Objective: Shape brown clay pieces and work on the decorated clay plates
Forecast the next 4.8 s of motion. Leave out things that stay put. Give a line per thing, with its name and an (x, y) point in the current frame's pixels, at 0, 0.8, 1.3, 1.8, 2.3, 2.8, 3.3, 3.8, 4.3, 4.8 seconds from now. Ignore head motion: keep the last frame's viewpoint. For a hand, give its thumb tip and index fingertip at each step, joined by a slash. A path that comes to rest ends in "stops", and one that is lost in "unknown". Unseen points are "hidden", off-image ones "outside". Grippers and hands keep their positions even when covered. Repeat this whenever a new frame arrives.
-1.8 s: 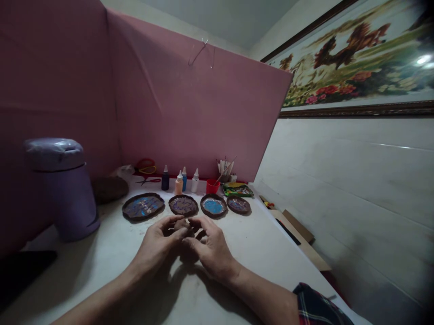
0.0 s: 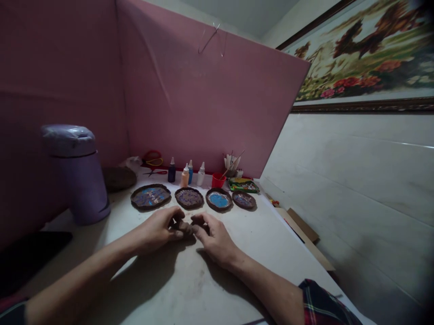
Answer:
brown clay lump: (186, 228) (193, 228) (192, 224) (191, 219) (193, 228) (193, 231) (196, 227) (191, 230) (189, 230) (193, 227)
left hand: (183, 232)/(186, 223) (189, 230)/(189, 234) (191, 226)/(196, 214) (195, 221)/(194, 210) (190, 234)/(191, 229) (187, 232)/(187, 235) (192, 220)/(194, 227) (192, 236)/(192, 228) (186, 239)/(190, 226) (191, 233)/(188, 234)
right hand: (193, 226)/(190, 220) (194, 234)/(193, 232) (199, 231)/(194, 223) (194, 231)/(194, 210) (193, 237)/(193, 228) (198, 236)/(197, 235) (199, 220)/(194, 217) (195, 235)/(192, 229) (193, 240)/(189, 221) (194, 235)/(193, 230)

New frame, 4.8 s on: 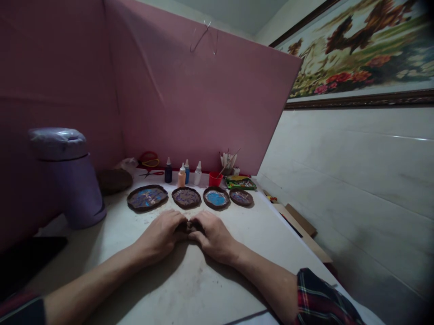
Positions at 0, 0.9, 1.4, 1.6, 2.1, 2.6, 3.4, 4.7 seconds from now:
left hand: (188, 232)/(185, 233) (187, 218)/(187, 227) (188, 238)/(185, 237) (185, 232)/(186, 230) (189, 228)/(186, 234) (186, 220)/(181, 233) (184, 235)/(186, 228) (188, 222)/(188, 223)
right hand: (191, 234)/(190, 229) (190, 231)/(192, 227) (185, 243)/(189, 232) (189, 236)/(189, 226) (191, 232)/(192, 232) (194, 222)/(194, 230) (193, 239)/(192, 225) (191, 227)/(186, 220)

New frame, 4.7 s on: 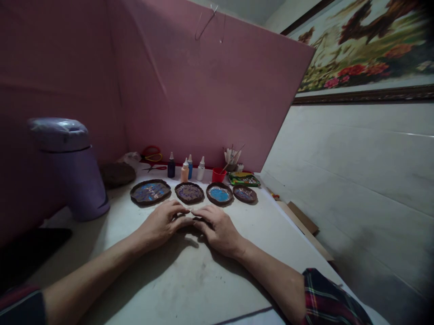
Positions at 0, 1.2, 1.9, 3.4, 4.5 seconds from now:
left hand: (191, 217)/(191, 218) (187, 227)/(191, 222) (194, 225)/(192, 228) (184, 233)/(192, 218) (190, 227)/(189, 224)
right hand: (195, 223)/(190, 215) (195, 231)/(195, 218) (194, 225)/(194, 225) (199, 234)/(195, 215) (196, 232)/(197, 224)

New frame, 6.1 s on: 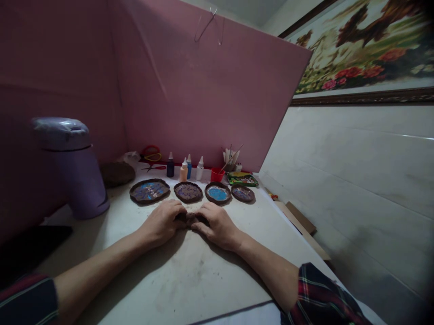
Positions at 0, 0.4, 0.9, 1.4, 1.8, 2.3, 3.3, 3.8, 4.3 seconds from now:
brown clay lump: (190, 219) (191, 219) (194, 223) (196, 225) (197, 226) (196, 226) (190, 231) stops
left hand: (185, 223)/(186, 221) (185, 220)/(185, 223) (193, 236)/(204, 223) (201, 232)/(204, 227) (202, 232)/(206, 228) (201, 232)/(206, 227) (173, 240)/(185, 220) (176, 241)/(182, 237) (183, 239)/(187, 237)
right hand: (192, 226)/(193, 220) (193, 224)/(192, 221) (221, 192)/(206, 198) (234, 187)/(214, 197) (234, 186)/(214, 197) (222, 189)/(227, 210) (203, 243)/(198, 220) (204, 241)/(200, 235) (192, 242)/(192, 237)

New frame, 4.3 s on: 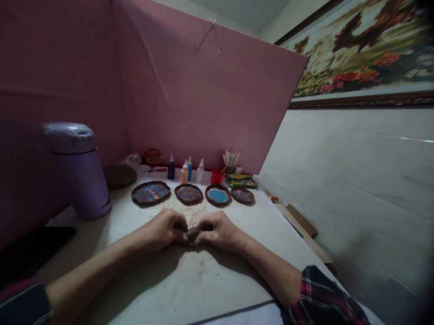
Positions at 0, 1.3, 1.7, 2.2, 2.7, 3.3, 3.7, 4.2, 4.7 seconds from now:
brown clay lump: (192, 234) (193, 223) (193, 220) (193, 222) (193, 222) (193, 222) (192, 227) (190, 211) (195, 218)
left hand: (184, 239)/(188, 238) (184, 229)/(189, 220) (189, 222)/(193, 217) (191, 225)/(192, 226) (191, 224)/(191, 227) (193, 225)/(193, 228) (193, 229)/(193, 221) (190, 217)/(193, 209) (194, 221)/(196, 215)
right hand: (193, 243)/(193, 238) (202, 229)/(197, 222) (198, 224)/(197, 216) (195, 223)/(195, 220) (196, 221)/(192, 224) (199, 218)/(197, 220) (198, 225)/(200, 225) (207, 205)/(205, 210) (209, 204)/(207, 210)

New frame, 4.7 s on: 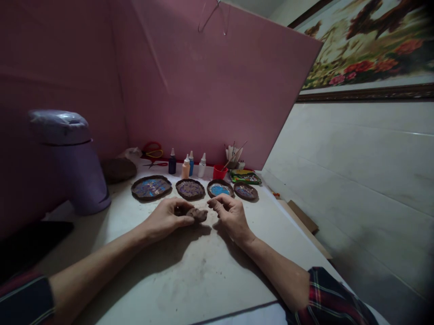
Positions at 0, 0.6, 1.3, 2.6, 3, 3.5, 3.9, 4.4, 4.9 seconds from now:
brown clay lump: (196, 215) (180, 191) (173, 188) (173, 189) (174, 191) stops
left hand: (196, 218)/(197, 211) (183, 194)/(180, 189) (178, 191)/(173, 186) (177, 192)/(173, 189) (177, 194)/(175, 190) stops
right hand: (211, 200)/(209, 206) (195, 236)/(194, 232) (190, 242)/(184, 238) (201, 232)/(198, 236) (202, 225)/(200, 231) (202, 225)/(199, 230) (202, 222)/(199, 229) (202, 217)/(201, 224) (208, 205)/(207, 210)

